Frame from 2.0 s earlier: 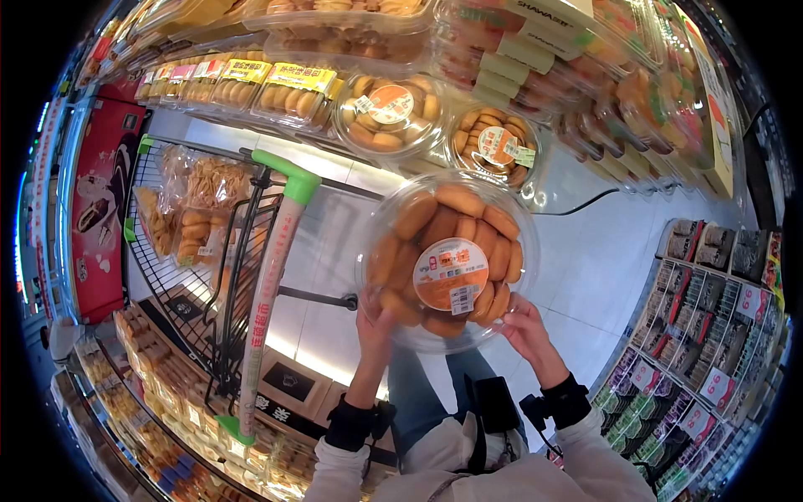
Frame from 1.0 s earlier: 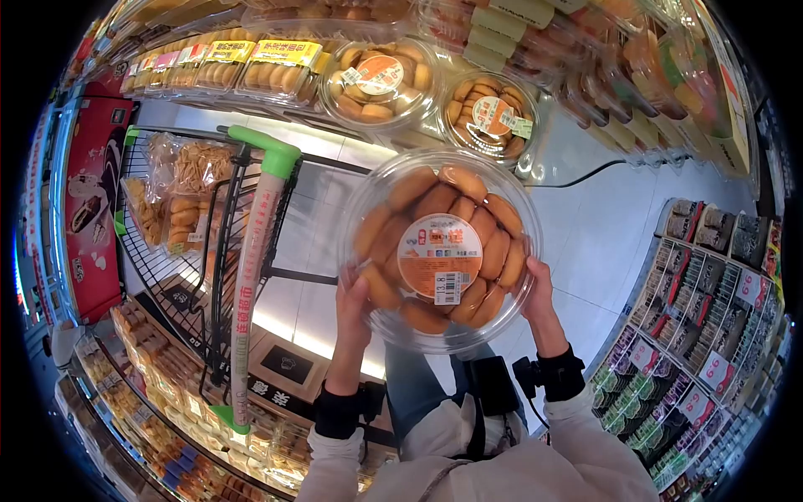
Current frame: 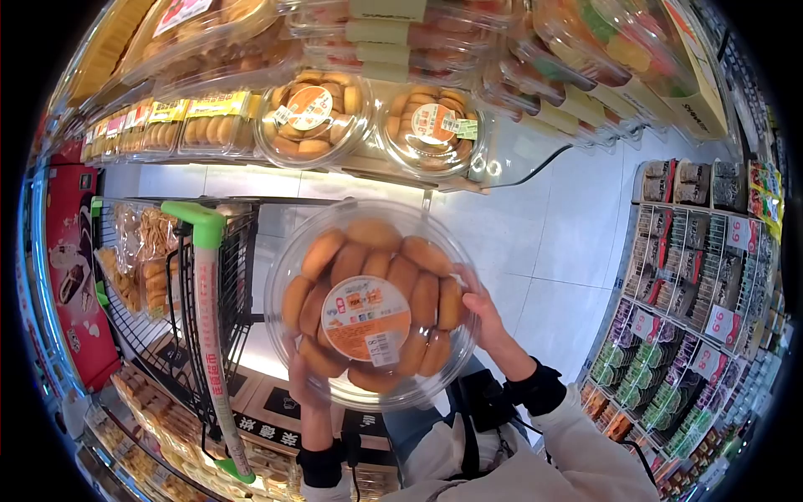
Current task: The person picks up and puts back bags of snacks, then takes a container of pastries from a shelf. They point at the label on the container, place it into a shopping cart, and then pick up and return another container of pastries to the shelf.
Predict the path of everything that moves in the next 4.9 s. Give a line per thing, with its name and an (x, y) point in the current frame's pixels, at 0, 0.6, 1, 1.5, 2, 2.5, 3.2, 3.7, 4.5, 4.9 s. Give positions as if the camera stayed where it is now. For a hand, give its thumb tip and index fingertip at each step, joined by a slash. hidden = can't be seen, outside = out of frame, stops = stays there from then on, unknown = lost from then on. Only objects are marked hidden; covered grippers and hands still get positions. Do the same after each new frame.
round clear tub of small cakes with orange label: (373, 305) (383, 296) (385, 296) (381, 295) (379, 287) (382, 282) (431, 146) (425, 118) stops
round clear tub of small cakes with orange label: (311, 115) (311, 115) (311, 115) (311, 115) (311, 115) (311, 115) (311, 115) (311, 115) (304, 114) (358, 163)
left hand: (294, 357)/(298, 327) (311, 349)/(313, 320) (335, 351)/(319, 317) (334, 355)/(320, 316) (319, 334)/(319, 304) (321, 328)/(323, 295) (377, 281)/(375, 264) (371, 276)/(370, 264) (278, 251)/(284, 244) (291, 245)/(293, 237)
right hand: (466, 294)/(448, 264) (471, 282)/(452, 258) (469, 280)/(448, 258) (467, 278)/(447, 255) (465, 270)/(444, 255) (474, 263)/(449, 250) (494, 169)/(484, 165) (487, 135)/(474, 135) (330, 132)/(335, 131) (430, 170)/(425, 164)

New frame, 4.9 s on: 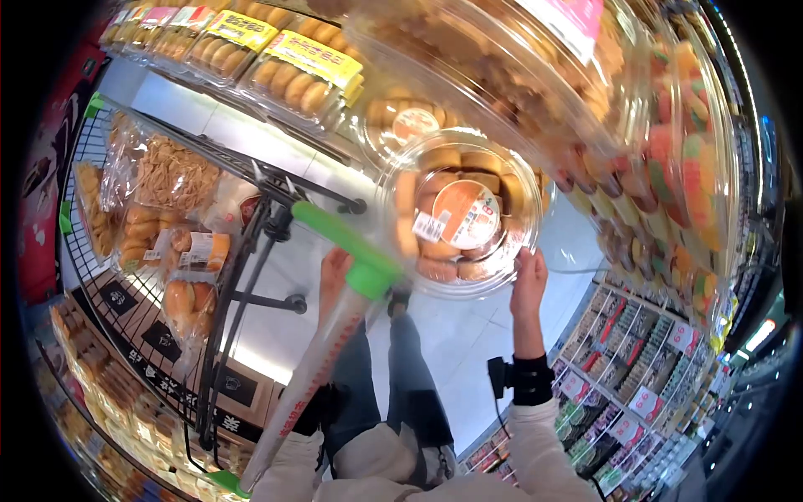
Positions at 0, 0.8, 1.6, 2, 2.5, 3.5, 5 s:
round clear tub of small cakes with orange label: (458, 213) (456, 295) (456, 282) (445, 281) (429, 278) (427, 253) (409, 126)
left hand: (351, 260)/(349, 250) (401, 340)/(397, 299) (393, 342)/(389, 293) (391, 341)/(383, 288) (372, 336)/(364, 286) (371, 290)/(370, 267) (383, 271)/(388, 263)
right hand: (523, 252)/(518, 244) (501, 318)/(515, 292) (465, 333)/(486, 296) (499, 317)/(531, 291) (482, 317)/(491, 295) (462, 320)/(455, 288) (433, 178)/(428, 182)

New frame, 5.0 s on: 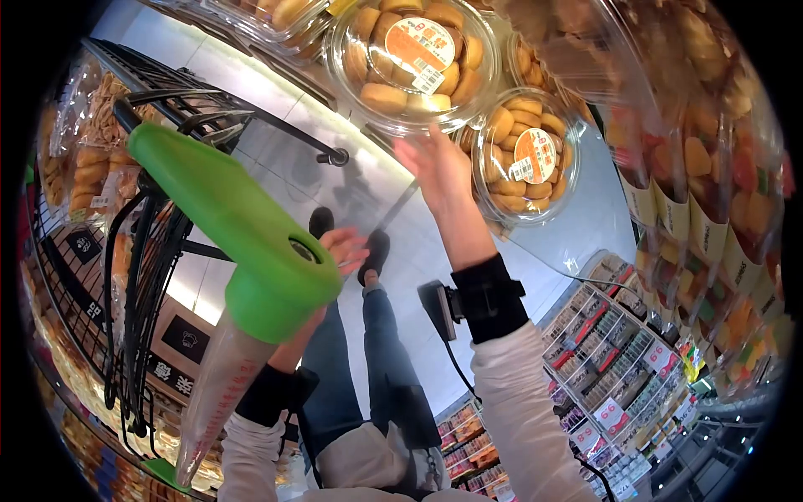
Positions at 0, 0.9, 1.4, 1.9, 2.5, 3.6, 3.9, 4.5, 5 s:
round clear tub of small cakes with orange label: (562, 73) (567, 79) (545, 137) (490, 369) outside outside hidden outside outside
left hand: (346, 243)/(356, 232) (353, 241)/(364, 233) (360, 259)/(364, 241) (353, 344)/(376, 310) outside unknown
right hand: (434, 128)/(426, 133) (601, 115)/(593, 113) (563, 212)/(564, 207) (533, 386)/(541, 391) (596, 481)/(593, 480) outside/(670, 497) outside/(664, 501) outside/(647, 501) outside

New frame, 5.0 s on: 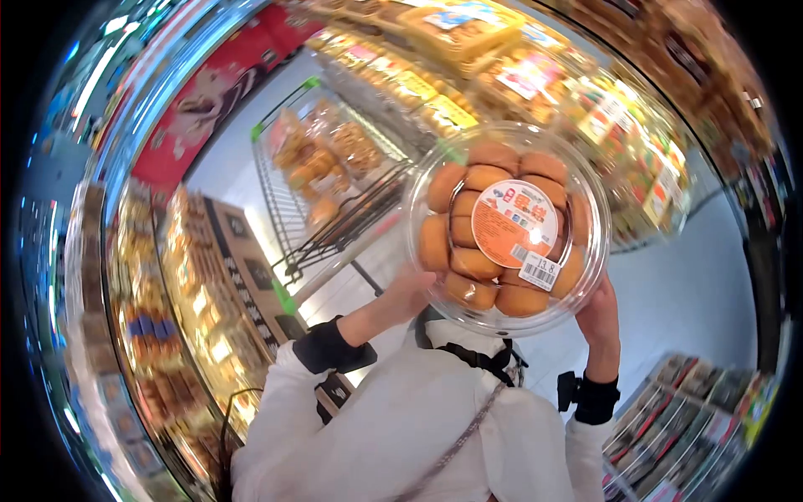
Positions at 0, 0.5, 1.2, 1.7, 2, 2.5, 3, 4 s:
round clear tub of small cakes with orange label: (506, 228) (265, 152) (328, 143) (360, 164) (354, 169) stops
wire shopping cart with green handle ends: (333, 182) (333, 182) (333, 182) (333, 182) (333, 182) (333, 182) (337, 181) (318, 150)
left hand: (429, 276)/(447, 243) (234, 192)/(250, 187) (303, 147)/(300, 139) (332, 154)/(337, 145) (328, 161)/(327, 156) (313, 146)/(312, 141) (343, 258)/(339, 239) (331, 183)/(327, 174)
right hand: (582, 284)/(580, 245) (513, 220)/(494, 216) (483, 181)/(469, 186) (490, 196)/(479, 200) (476, 197)/(467, 200) (409, 206)/(408, 187) (407, 214)/(410, 199) (372, 149)/(370, 136)

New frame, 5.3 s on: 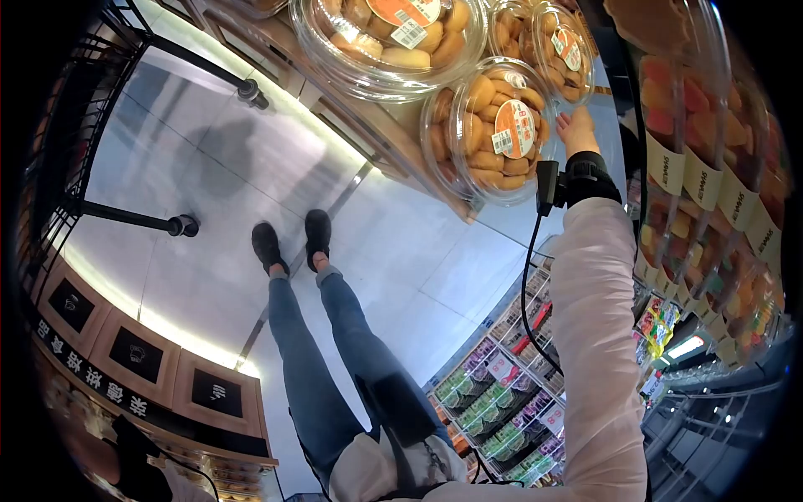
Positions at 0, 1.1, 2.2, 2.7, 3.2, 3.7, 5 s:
round clear tub of small cakes with orange label: (561, 53) (567, 65) (343, 197) (341, 198) (313, 216) (314, 224) (315, 262)
right hand: (577, 104)/(569, 111) (591, 109)/(578, 103) (447, 346)/(444, 336) (450, 389)/(446, 356) (390, 440)/(388, 410) (374, 416)/(361, 377) (455, 342)/(454, 283)

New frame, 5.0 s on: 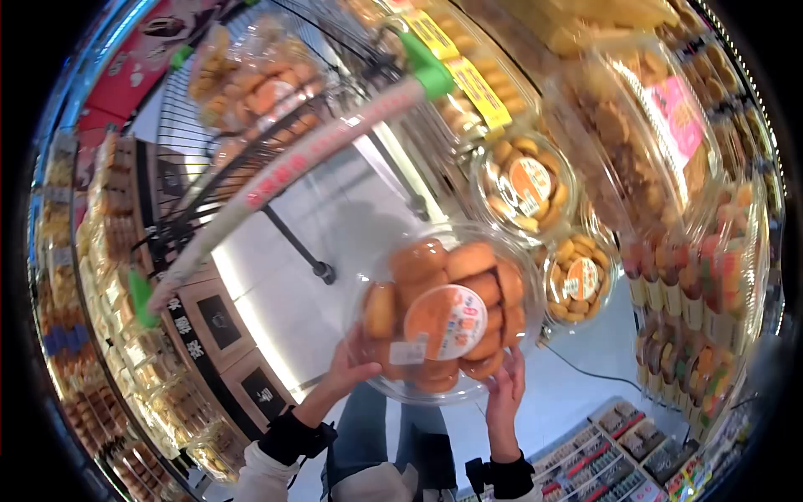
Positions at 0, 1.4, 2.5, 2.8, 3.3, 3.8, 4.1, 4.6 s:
round clear tub of small cakes with orange label: (443, 314) (260, 65) (277, 100) stops
round clear tub of small cakes with orange label: hidden hidden hidden hidden (576, 115) (587, 119) (588, 113) (585, 140)
left hand: (380, 367)/(374, 317) (205, 54)/(220, 41) unknown
right hand: (502, 369)/(512, 344) (459, 254)/(454, 244) (515, 295)/(511, 284) (542, 308)/(537, 303) (592, 182)/(591, 183) (609, 157)/(604, 158) (604, 146)/(606, 147) (607, 193)/(604, 194)

